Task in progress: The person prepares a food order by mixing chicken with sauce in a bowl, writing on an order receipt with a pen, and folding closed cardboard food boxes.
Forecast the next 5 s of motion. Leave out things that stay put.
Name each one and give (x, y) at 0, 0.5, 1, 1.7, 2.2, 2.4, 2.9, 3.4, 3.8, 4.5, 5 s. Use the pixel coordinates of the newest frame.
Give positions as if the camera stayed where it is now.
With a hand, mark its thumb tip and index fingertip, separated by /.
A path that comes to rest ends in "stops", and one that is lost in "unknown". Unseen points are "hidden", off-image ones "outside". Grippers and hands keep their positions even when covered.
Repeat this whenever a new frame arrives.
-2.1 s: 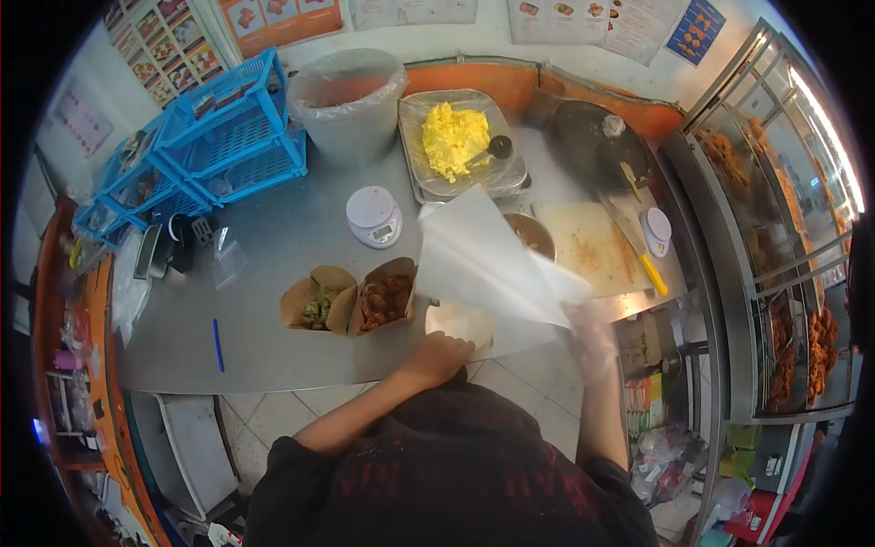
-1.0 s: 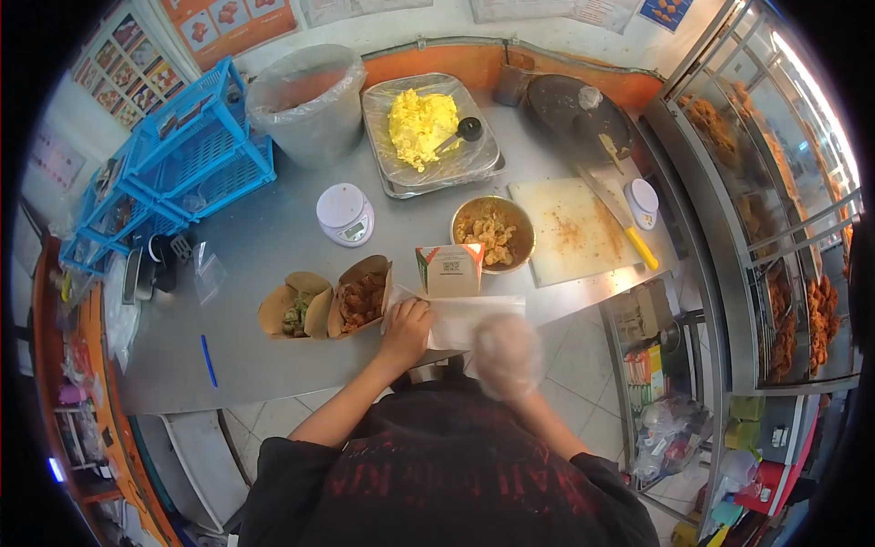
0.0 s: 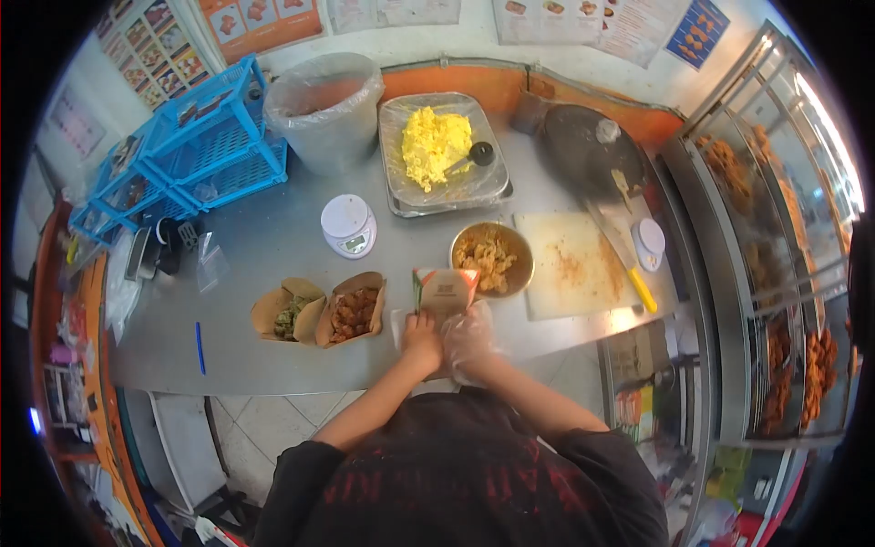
white printed cardboard food box: (444, 298) (436, 305) (433, 313) (424, 307) (416, 301) stops
metal mixing bowl: (491, 260) (491, 260) (491, 260) (491, 260) (547, 276) (548, 292) (538, 300) (532, 300) (529, 294) (521, 295) (517, 293)
sauced fried chicken pieces: (485, 261) (485, 261) (485, 261) (485, 261) (540, 278) (541, 295) (524, 296) (520, 295) (516, 294) (512, 295) (508, 297)
left hand: (434, 349)/(428, 336) (442, 345)/(439, 342) (416, 346)/(400, 335) (416, 338)/(394, 336) (488, 284)/(485, 279) (502, 295)/(499, 300) (504, 314)/(497, 316) (500, 315)/(491, 319) (501, 312)/(492, 319) (493, 311)/(486, 317) (489, 311)/(481, 316)
right hand: (441, 329)/(446, 334) (539, 250)/(543, 243) (470, 324)/(473, 314) (524, 272)/(534, 272) (586, 285)/(582, 284) (588, 286)/(586, 281) (521, 318)/(537, 280) (521, 319)/(531, 281) (517, 316)/(522, 274) (521, 305)/(520, 272) (513, 303)/(518, 282)

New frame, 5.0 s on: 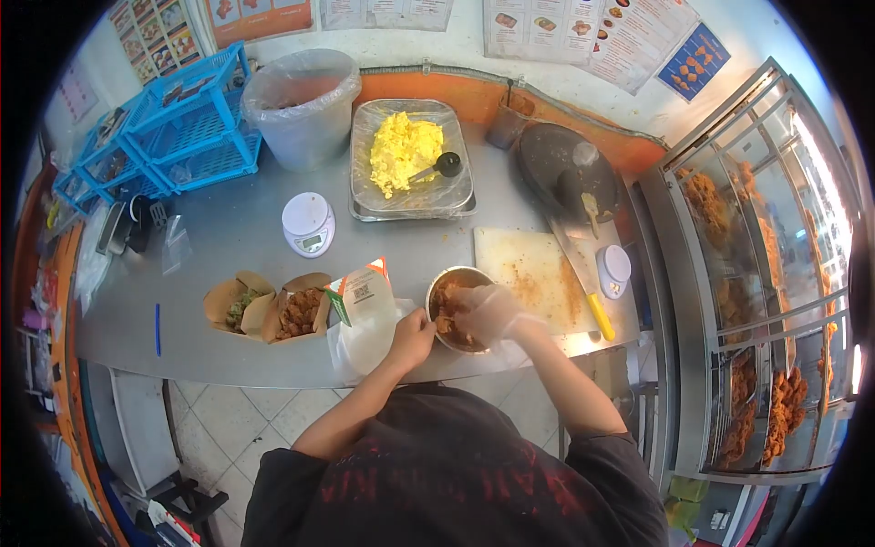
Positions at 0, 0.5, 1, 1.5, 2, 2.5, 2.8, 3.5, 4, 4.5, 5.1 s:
right hand: (457, 319)/(466, 298) (453, 316)/(457, 292) (444, 326)/(466, 289) (458, 320)/(465, 292) (457, 332)/(458, 295) (442, 326)/(458, 302) (455, 319)/(463, 292) (461, 321)/(467, 290) (443, 332)/(455, 300) (443, 318)/(455, 296) (453, 328)/(461, 297)

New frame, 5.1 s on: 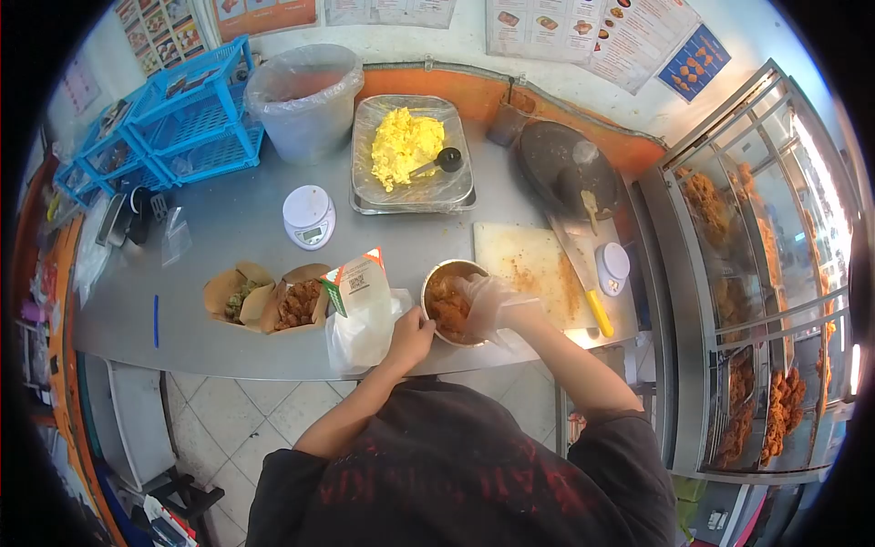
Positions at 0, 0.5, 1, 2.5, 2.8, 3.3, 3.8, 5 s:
right hand: (452, 319)/(460, 290) (460, 317)/(458, 285) (438, 309)/(445, 295) (454, 319)/(449, 306) (470, 308)/(457, 289) (454, 306)/(458, 287) (469, 317)/(464, 292) (463, 316)/(457, 297)

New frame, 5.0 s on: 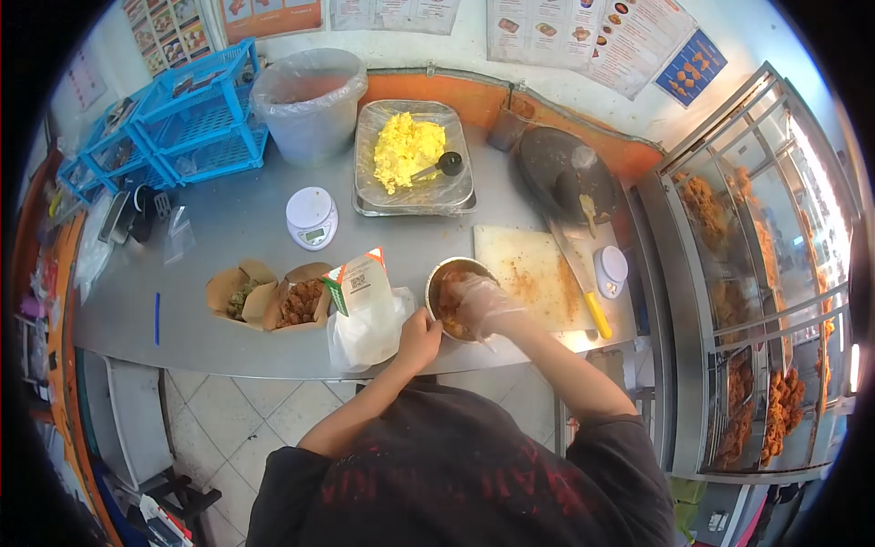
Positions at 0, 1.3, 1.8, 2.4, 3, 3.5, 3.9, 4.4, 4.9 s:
metal mixing bowl: (462, 299) (465, 301) (467, 302) (421, 315) (366, 378) (316, 399) (308, 396) (326, 375) (345, 372)
sauced fried chicken pieces: (451, 304) (454, 299) (447, 301) (404, 309) (386, 362) (374, 334) stops
left hand: (438, 321)/(431, 326) (440, 322)/(432, 325) (440, 324)/(433, 325) (414, 362)/(407, 369) (358, 422)/(362, 428) (313, 440)/(318, 449) (306, 437)/(311, 443) (323, 421)/(328, 428) (334, 418)/(335, 424)
right hand: (463, 316)/(457, 297) (469, 314)/(461, 284) (447, 327)/(449, 276) (426, 330)/(397, 279) (415, 371)/(367, 333) (372, 327)/(359, 318) (383, 323)/(378, 323) (343, 353)/(334, 344) (354, 384)/(329, 382)

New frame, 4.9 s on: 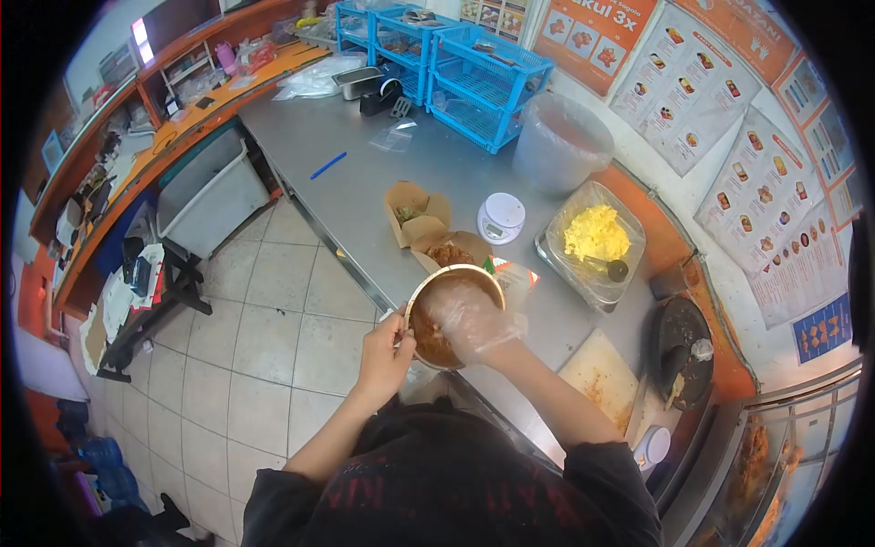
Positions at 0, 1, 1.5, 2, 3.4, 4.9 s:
metal mixing bowl: (454, 316) (454, 308) (385, 296) (375, 292) (556, 355) (560, 354)
left hand: (410, 335)/(406, 340) (417, 344)/(409, 350) (356, 329)/(360, 332) (345, 325)/(348, 331) (525, 370)/(515, 374) (590, 335)/(593, 312)
right hand: (451, 329)/(437, 310) (425, 318)/(427, 299) (513, 305)/(510, 286) (482, 319)/(477, 313) (605, 330)/(602, 320) (685, 370)/(691, 369)

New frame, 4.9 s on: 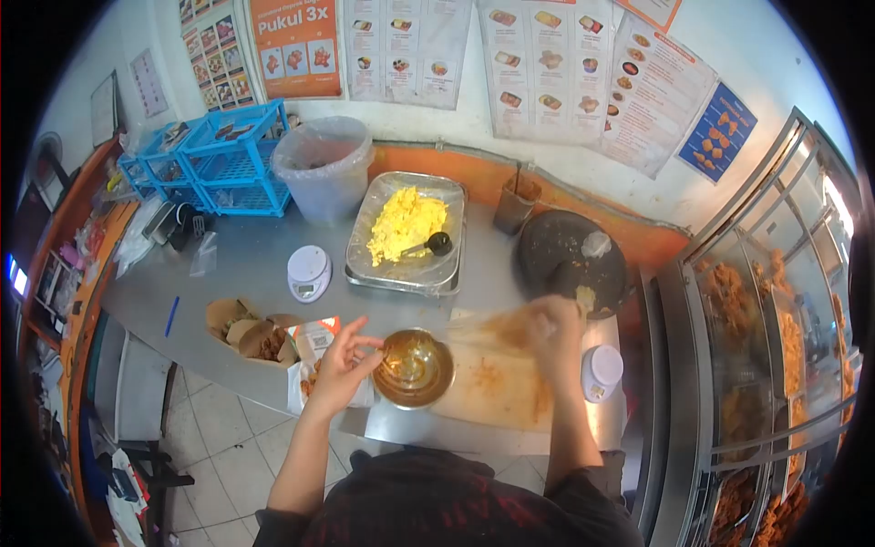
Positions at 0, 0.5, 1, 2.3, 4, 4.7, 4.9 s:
metal mixing bowl: (413, 368) (413, 368) (413, 368) outside hidden hidden hidden
left hand: (380, 357)/(376, 330) (333, 382)/(334, 368) (364, 397)/(373, 397) outside unknown
right hand: (532, 314)/(537, 310) (547, 254)/(549, 251) (460, 372)/(459, 377) outside unknown

